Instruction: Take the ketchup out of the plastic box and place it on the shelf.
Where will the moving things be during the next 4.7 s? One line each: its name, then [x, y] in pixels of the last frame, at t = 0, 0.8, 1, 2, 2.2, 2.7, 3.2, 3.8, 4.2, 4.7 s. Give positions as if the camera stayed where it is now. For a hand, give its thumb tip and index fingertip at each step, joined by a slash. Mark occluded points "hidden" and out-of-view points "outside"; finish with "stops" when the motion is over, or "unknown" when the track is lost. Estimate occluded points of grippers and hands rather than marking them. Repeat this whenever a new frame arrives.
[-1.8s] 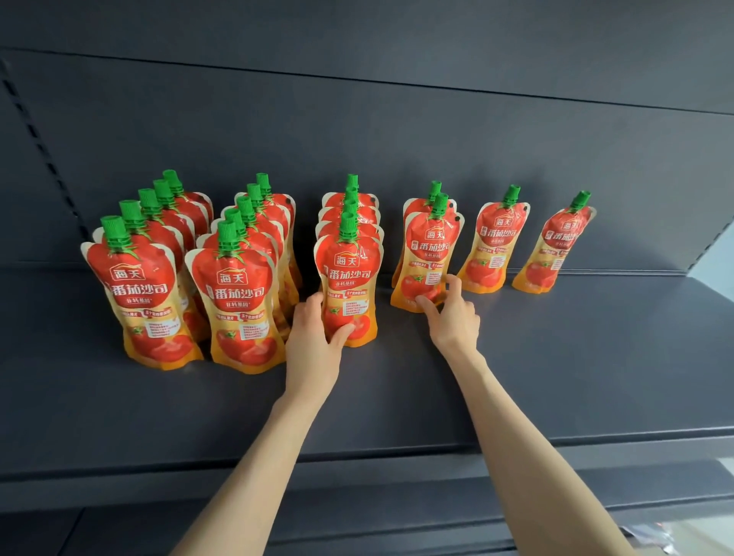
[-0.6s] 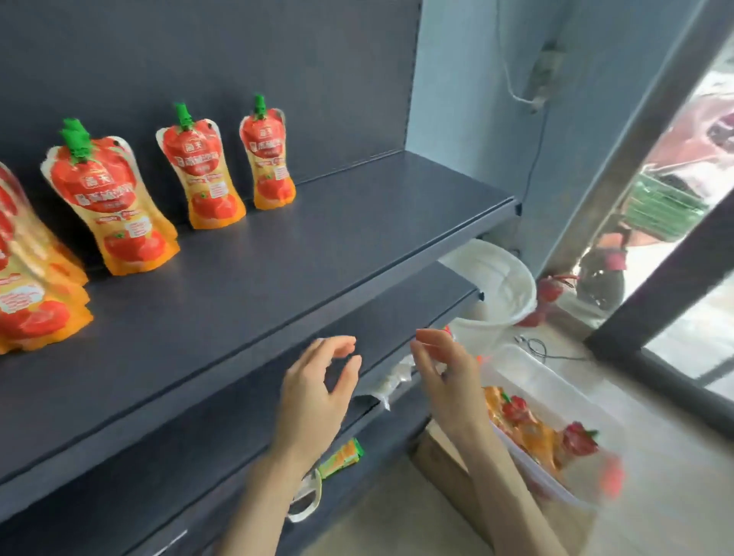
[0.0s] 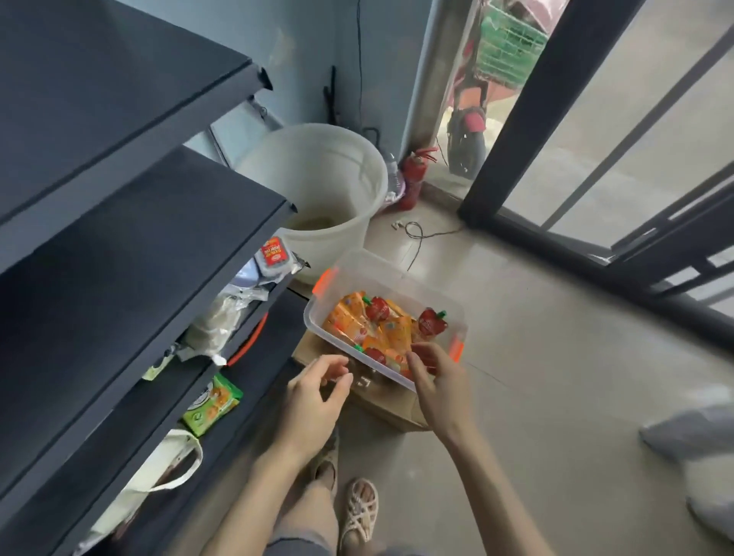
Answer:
red ketchup pouch with green cap: [380, 311] [380, 311] [380, 311] [383, 283] [370, 282] [270, 362] outside hidden hidden hidden
red ketchup pouch with green cap: [430, 324] [430, 324] [430, 324] [417, 295] [400, 291] [314, 339] outside hidden hidden outside
left hand: [348, 374]/[351, 363] [378, 309]/[377, 309] [380, 311]/[370, 308] [380, 271]/[372, 276] [371, 268]/[367, 265] [276, 340]/[272, 327] outside unknown
right hand: [407, 352]/[402, 346] [404, 315]/[402, 318] [403, 325]/[410, 327] [410, 297]/[414, 296] [393, 290]/[396, 293] [301, 327]/[298, 327] outside unknown

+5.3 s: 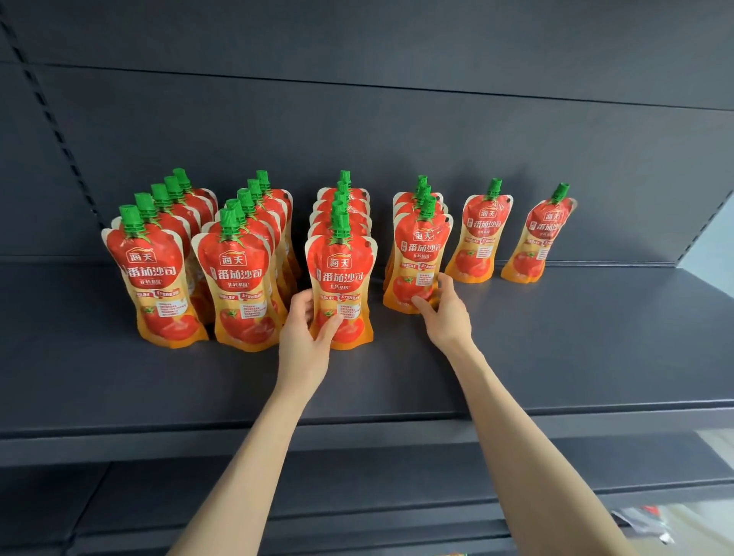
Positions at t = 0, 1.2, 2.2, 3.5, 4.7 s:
left hand: [342, 310]/[325, 289] outside outside outside outside
right hand: [414, 294]/[430, 275] outside outside outside outside

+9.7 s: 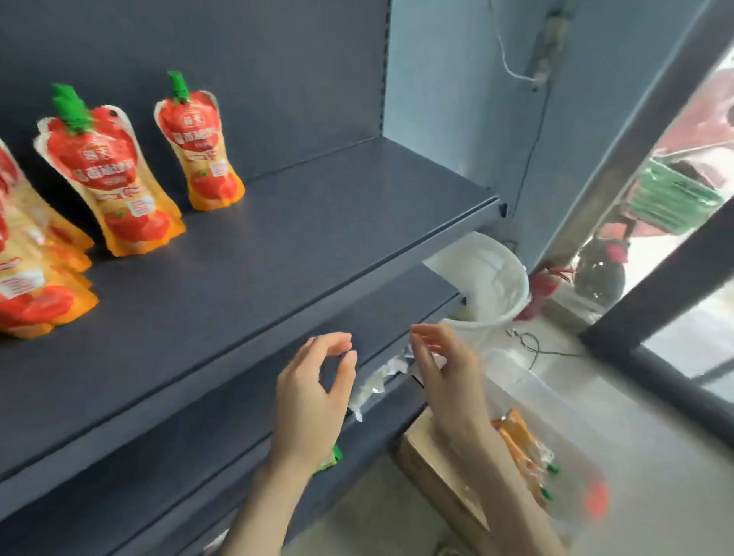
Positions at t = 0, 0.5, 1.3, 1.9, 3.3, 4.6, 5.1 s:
red ketchup pouch with green cap: hidden hidden [481, 399] [481, 399] [501, 405] outside outside
red ketchup pouch with green cap: hidden hidden [526, 427] [514, 444] [534, 436] [428, 526] outside
left hand: [350, 355]/[355, 343] [541, 420]/[548, 409] [504, 416]/[504, 416] [513, 431]/[502, 422] [498, 407]/[490, 404] [383, 527]/[331, 476] outside
right hand: [412, 336]/[405, 330] [586, 413]/[579, 412] [538, 437]/[533, 438] [523, 450]/[525, 450] [530, 436]/[527, 435] [385, 475]/[368, 499] [116, 507]/[137, 497]

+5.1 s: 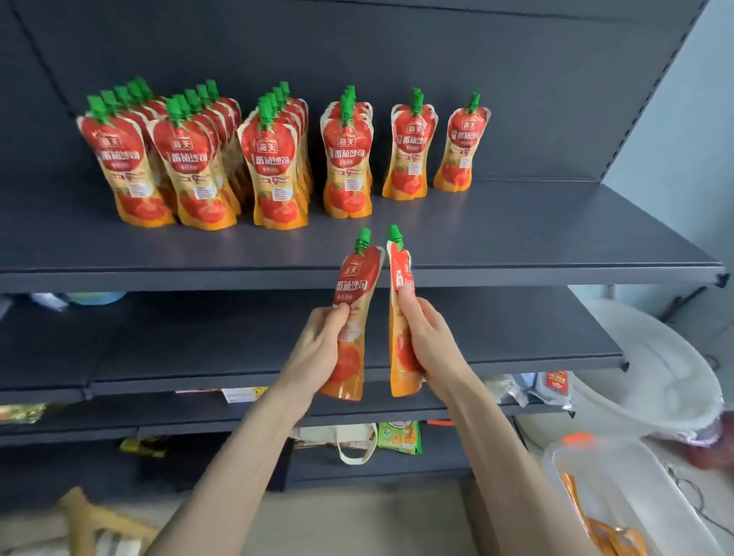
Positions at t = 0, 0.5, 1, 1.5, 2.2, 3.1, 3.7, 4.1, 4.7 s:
red ketchup pouch with green cap: [351, 323] [331, 208] [349, 181] [348, 183] [347, 183] [341, 182] stops
red ketchup pouch with green cap: [403, 319] [401, 205] [410, 173] [413, 170] [412, 164] [412, 149] stops
left hand: [345, 300]/[352, 312] [336, 204]/[325, 197] [354, 181]/[343, 174] [353, 203]/[336, 186] [353, 206]/[331, 188] [531, 314]/[538, 303] [704, 527]/[708, 523] [667, 534]/[667, 534] [641, 544]/[621, 525]
right hand: [399, 287]/[389, 303] [397, 199]/[407, 201] [407, 175]/[417, 172] [407, 200]/[423, 186] [410, 194]/[430, 181] [583, 336]/[578, 330] outside outside outside

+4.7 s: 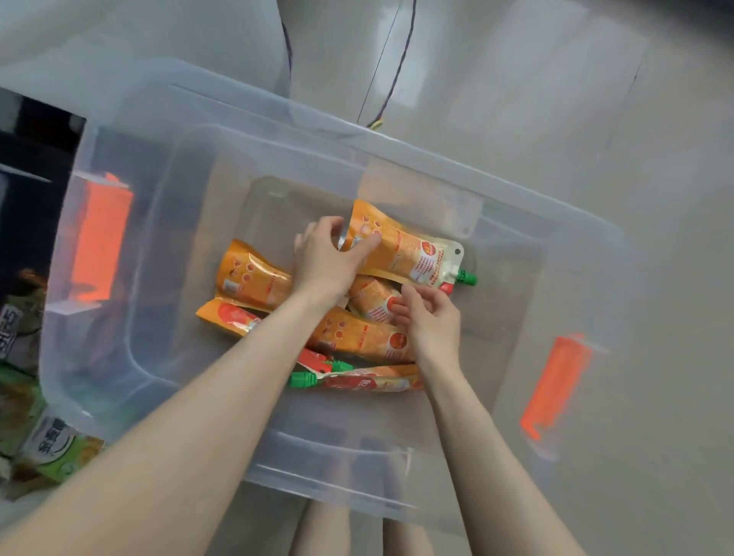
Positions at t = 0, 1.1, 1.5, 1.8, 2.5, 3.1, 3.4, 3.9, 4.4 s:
red ketchup pouch with green cap: [375, 299] [352, 276] [269, 409] hidden hidden hidden hidden hidden hidden
red ketchup pouch with green cap: [401, 249] [414, 321] [412, 436] hidden hidden hidden hidden hidden hidden
left hand: [378, 230]/[347, 218] [353, 257]/[318, 261] [237, 528]/[238, 419] unknown
right hand: [404, 284]/[403, 288] [420, 305]/[417, 310] [407, 417]/[389, 396] unknown

